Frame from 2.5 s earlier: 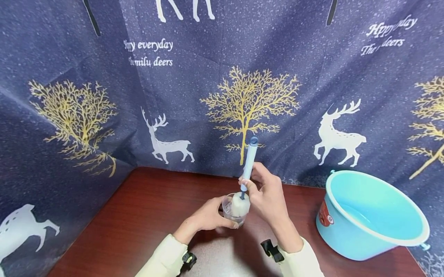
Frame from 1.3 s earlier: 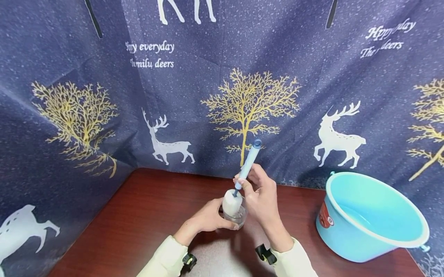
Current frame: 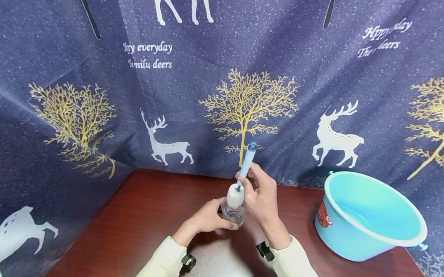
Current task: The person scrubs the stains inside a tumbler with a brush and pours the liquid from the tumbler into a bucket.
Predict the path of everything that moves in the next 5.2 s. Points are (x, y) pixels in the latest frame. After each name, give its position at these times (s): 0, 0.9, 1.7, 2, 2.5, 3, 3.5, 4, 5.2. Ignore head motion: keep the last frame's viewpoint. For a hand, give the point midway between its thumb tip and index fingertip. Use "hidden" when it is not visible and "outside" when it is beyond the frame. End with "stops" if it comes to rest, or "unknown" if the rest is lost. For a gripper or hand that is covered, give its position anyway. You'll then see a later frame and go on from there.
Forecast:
blue-handled sponge brush: (243, 174) (243, 176) (242, 178) (243, 178) (241, 178) (241, 178) (242, 177) (251, 175) (260, 202)
right hand: (238, 173) (239, 175) (238, 179) (238, 180) (237, 178) (236, 177) (238, 176) (246, 172) (259, 186)

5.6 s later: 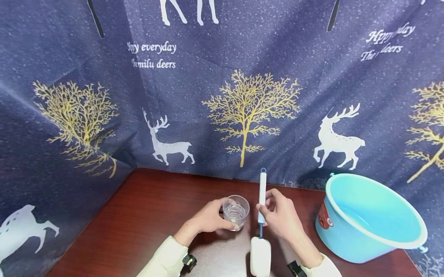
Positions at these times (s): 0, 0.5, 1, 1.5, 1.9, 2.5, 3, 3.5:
blue-handled sponge brush: (262, 219) (260, 228) (260, 230) stops
right hand: (259, 203) (258, 215) (257, 217) (258, 220) (258, 222) (262, 217) (275, 203) (304, 193)

